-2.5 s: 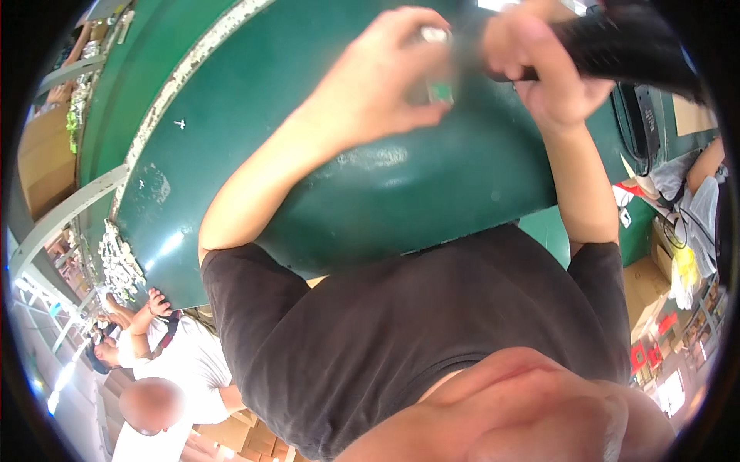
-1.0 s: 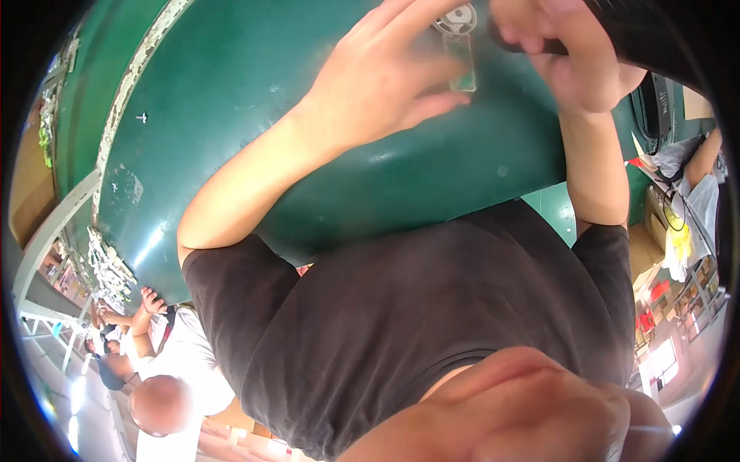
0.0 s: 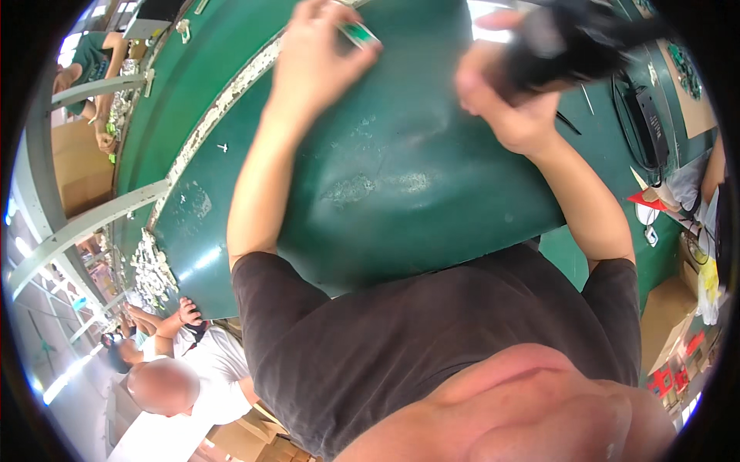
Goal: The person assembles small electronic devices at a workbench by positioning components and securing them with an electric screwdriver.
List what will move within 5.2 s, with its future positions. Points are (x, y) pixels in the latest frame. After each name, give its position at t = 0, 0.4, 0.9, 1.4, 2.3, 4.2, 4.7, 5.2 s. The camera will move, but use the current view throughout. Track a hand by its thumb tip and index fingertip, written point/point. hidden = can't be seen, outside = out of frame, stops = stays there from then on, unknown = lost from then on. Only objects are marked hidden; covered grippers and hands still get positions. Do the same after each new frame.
black electric screwdriver: (546, 55) (520, 38) (632, 75) (570, 72) (540, 67) (534, 84) (552, 80) (574, 76)
white housing with green circuit board: hidden hidden (399, 41) (471, 105) (468, 104) hidden hidden hidden
white housing with green circuit board: hidden hidden hidden hidden hidden (461, 115) (466, 127) (425, 74)
left hand: (365, 45)/(353, 18) outside (374, 55)/(387, 38) (469, 129)/(473, 110) (460, 140)/(464, 115) (463, 139)/(458, 105) (460, 143)/(462, 116) (435, 100)/(427, 59)
right hand: (461, 75)/(475, 29) (451, 80)/(458, 12) unknown

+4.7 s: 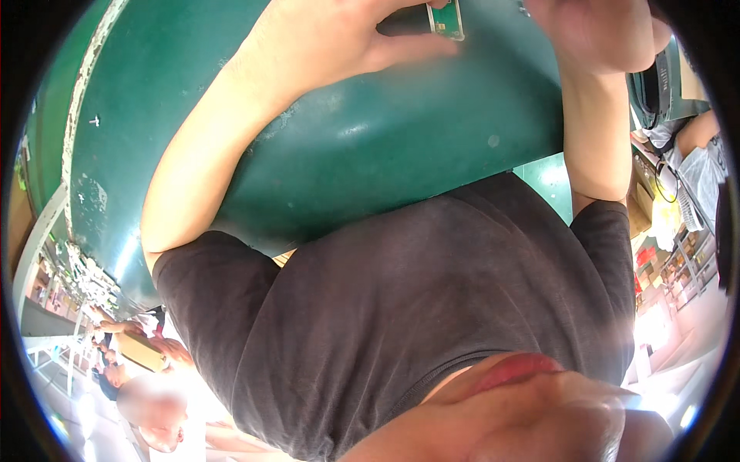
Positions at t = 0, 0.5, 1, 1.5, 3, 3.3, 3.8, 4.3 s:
white housing with green circuit board: (444, 15) outside hidden hidden hidden hidden hidden hidden
white housing with green circuit board: hidden hidden hidden hidden hidden hidden outside (468, 6)
left hand: (430, 37)/outside outside unknown

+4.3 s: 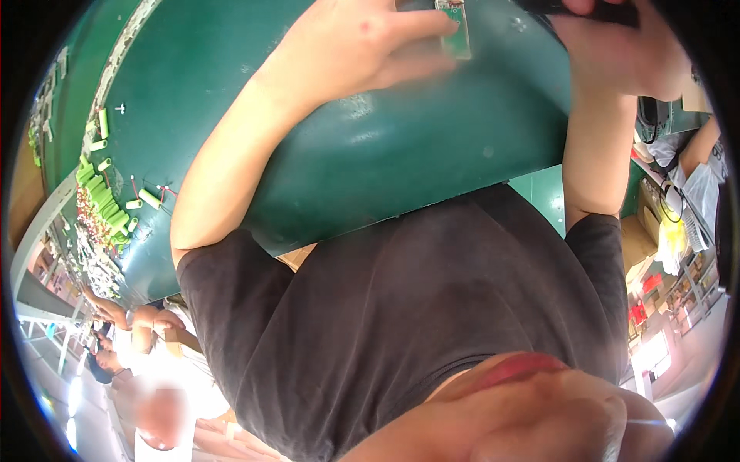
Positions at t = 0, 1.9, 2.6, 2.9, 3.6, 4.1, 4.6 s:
black electric screwdriver: (610, 12) hidden hidden hidden hidden outside outside
left hand: (451, 55)/(453, 28) outside (444, 66)/(450, 25) (439, 66)/(446, 31) (439, 65)/(442, 27) unknown

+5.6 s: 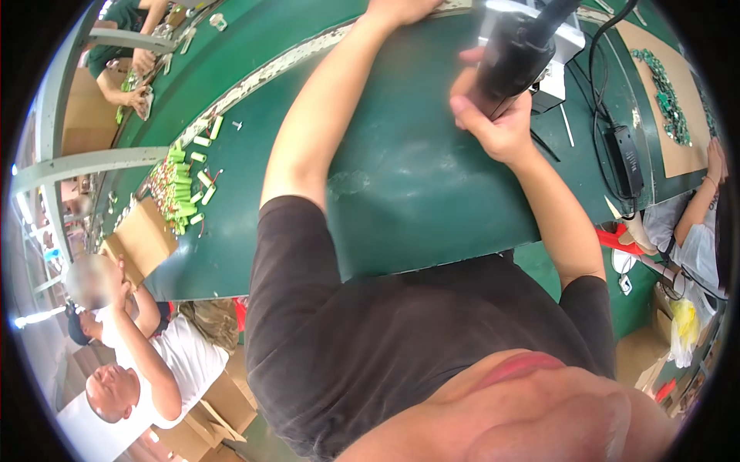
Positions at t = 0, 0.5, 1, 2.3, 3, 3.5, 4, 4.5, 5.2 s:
black electric screwdriver: (512, 60) (611, 78) hidden (572, 94) (542, 72) (552, 77) (544, 93) (545, 88) (546, 81)
white housing with green circuit board: hidden (420, 25) (458, 123) (430, 76) hidden hidden hidden hidden hidden
white housing with green circuit board: hidden hidden hidden hidden hidden (455, 105) (462, 124) (461, 130) hidden
left hand: (440, 4)/outside (431, 32)/outside (462, 146)/(466, 128) (428, 98)/(426, 78) outside (458, 146)/(460, 134) (457, 153)/(460, 134) (460, 152)/(462, 136) (405, 27)/(402, 6)
right hand: (453, 100)/(459, 55) (534, 66)/(556, 25) unknown

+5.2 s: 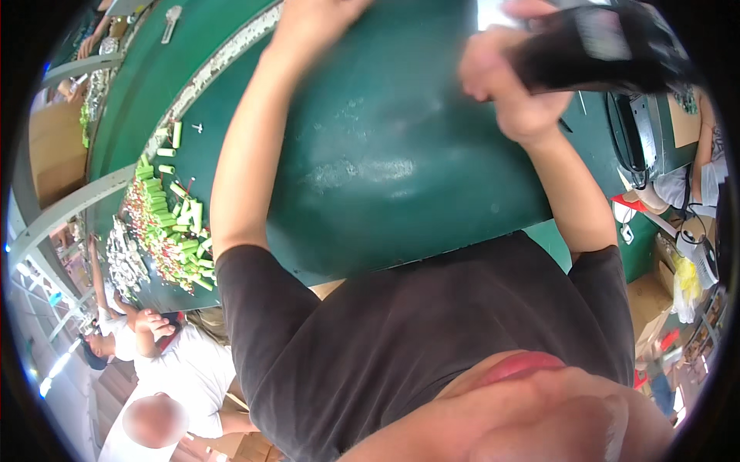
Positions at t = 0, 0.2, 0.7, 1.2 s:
black electric screwdriver: (572, 52) (548, 36) (664, 94) hidden
left hand: outside outside outside (447, 101)/(472, 98)
right hand: (481, 51)/outside (449, 62)/(470, 13) unknown

